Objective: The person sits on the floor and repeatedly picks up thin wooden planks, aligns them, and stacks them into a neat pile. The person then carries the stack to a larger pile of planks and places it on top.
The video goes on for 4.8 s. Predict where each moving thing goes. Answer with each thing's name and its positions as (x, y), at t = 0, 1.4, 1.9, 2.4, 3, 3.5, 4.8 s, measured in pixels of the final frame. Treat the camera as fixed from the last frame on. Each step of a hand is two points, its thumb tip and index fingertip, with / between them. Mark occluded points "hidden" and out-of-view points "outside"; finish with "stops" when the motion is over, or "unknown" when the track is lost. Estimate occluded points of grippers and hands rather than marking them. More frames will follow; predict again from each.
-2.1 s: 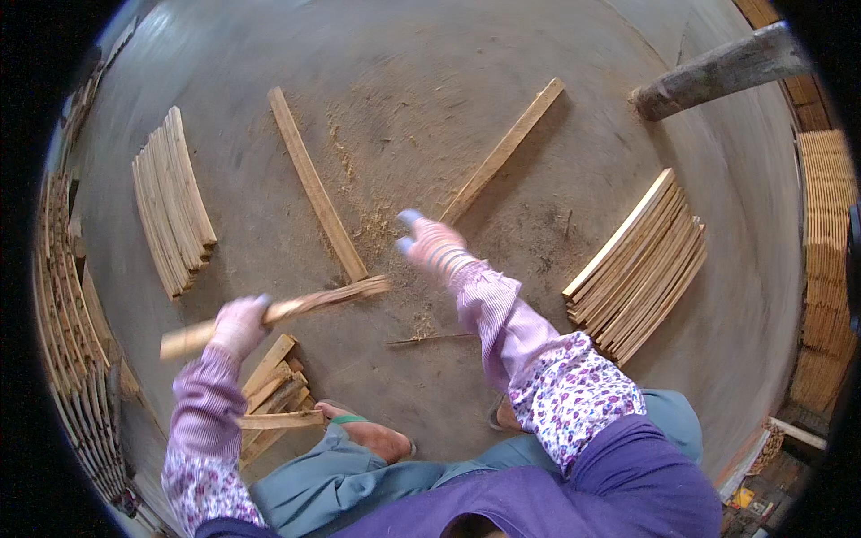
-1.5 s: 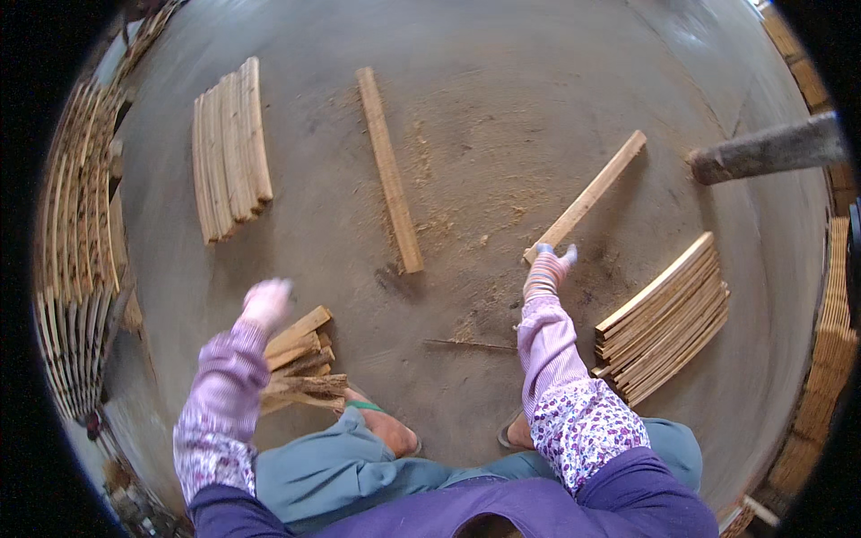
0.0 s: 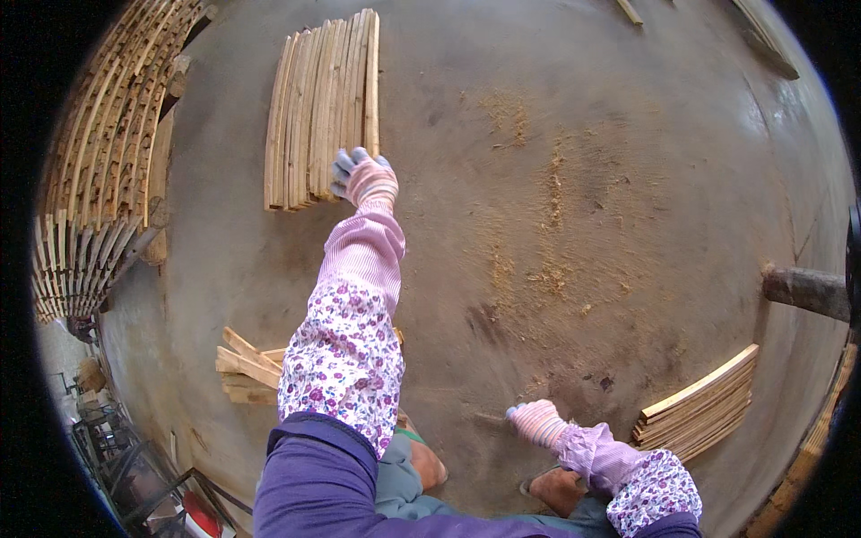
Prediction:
thin light wooden plank: (371, 97) (342, 120) (342, 120) hidden hidden hidden hidden
bundle of short wooden planks: (262, 371) (300, 376) (319, 375) (226, 452) (475, 516) outside hidden
left hand: (378, 157)/(358, 151) (310, 391)/(341, 377) (306, 403)/(357, 378) outside/(283, 440) (463, 513)/(493, 493) outside/(457, 537) unknown
right hand: (517, 420)/(518, 420) (325, 394)/(336, 342) (339, 404)/(351, 333) outside/(352, 404) (478, 475)/(495, 484) outside/(484, 503) unknown

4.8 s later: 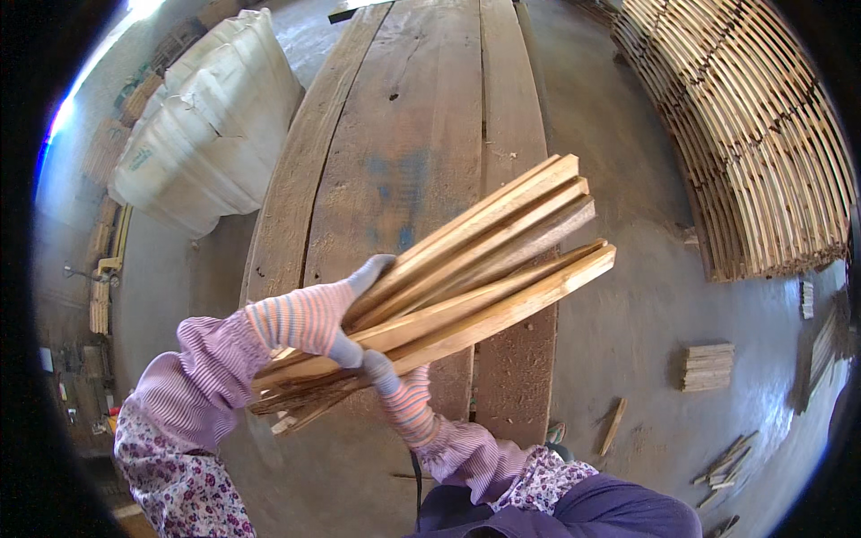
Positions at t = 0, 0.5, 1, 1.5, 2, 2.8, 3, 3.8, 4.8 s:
bundle of short wooden planks: (437, 289) (409, 223) (399, 208) hidden hidden (390, 195) stops
short tapered wooden plank: (613, 426) (613, 426) (613, 426) (613, 426) (607, 412) (614, 440) (507, 376) (409, 266) hidden
left hand: (363, 361)/(386, 256) (307, 245)/(347, 176) (386, 275)/(390, 238) (569, 492)/(570, 478) (572, 478)/(567, 472) (624, 446)/(632, 427) (507, 391)/(522, 368) (388, 291)/(361, 252) (745, 284)/(739, 267)
right hand: (364, 357)/(408, 313) (321, 303)/(338, 281) (600, 395)/(586, 384) (594, 470)/(592, 467) (599, 432)/(602, 431) (596, 464)/(603, 445) (575, 456)/(579, 443) (625, 467)/(622, 463) (736, 396)/(733, 396)

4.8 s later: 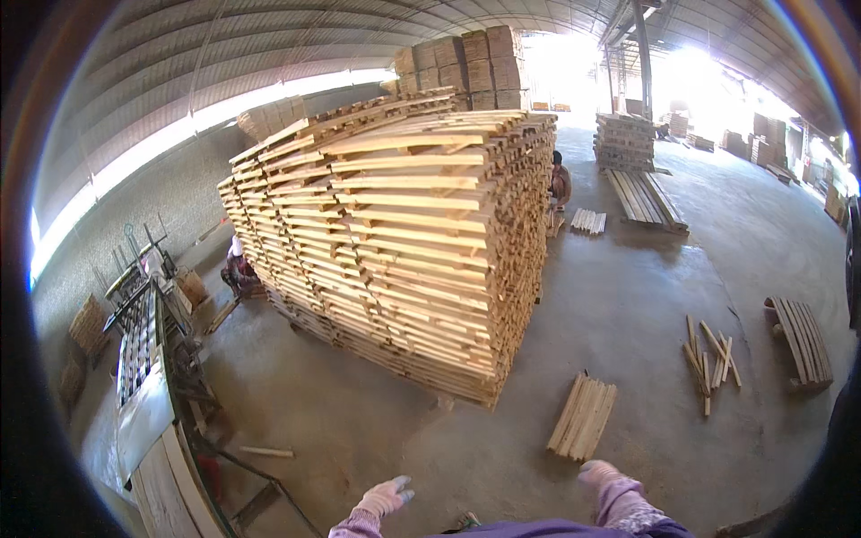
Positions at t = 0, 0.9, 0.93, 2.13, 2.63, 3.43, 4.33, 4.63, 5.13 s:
rough sawn wooden slat: hidden hidden hidden hidden hidden (463, 112) (474, 135) (476, 133) (474, 141)
rough sawn wooden slat: hidden hidden hidden hidden hidden hidden (507, 114) (507, 114) (483, 107)
left hand: (409, 496)/(401, 482) (381, 148)/(370, 136) (382, 145)/(371, 136) (405, 133)/(387, 134) (396, 135)/(381, 137) (385, 135)/(373, 136) (380, 143)/(371, 142) stops
right hand: (574, 479)/(578, 475) (552, 106)/(549, 103) (550, 102)/(547, 99) (462, 104)/(461, 108) (436, 121)/(437, 125) (474, 111)/(475, 118) (457, 121)/(443, 117) (451, 119)/(447, 118) (499, 115)/(487, 106)

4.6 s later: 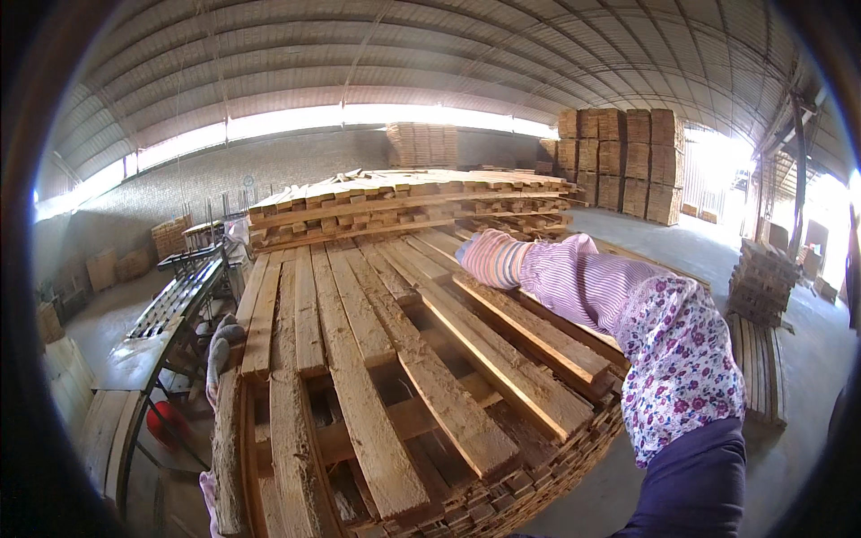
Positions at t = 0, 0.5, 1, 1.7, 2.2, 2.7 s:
rough sawn wooden slat: (518, 315) (465, 367) stops
rough sawn wooden slat: (581, 331) (525, 286) (552, 317) (496, 325) (500, 329) (500, 343)
rough sawn wooden slat: hidden hidden (576, 337) (576, 337) (576, 337) (525, 303)
right hand: (482, 268)/(477, 262) (560, 314)/(546, 278) (513, 291)/(484, 268) (443, 267)/(446, 263) (447, 270)/(443, 266) (598, 375)/(595, 333)

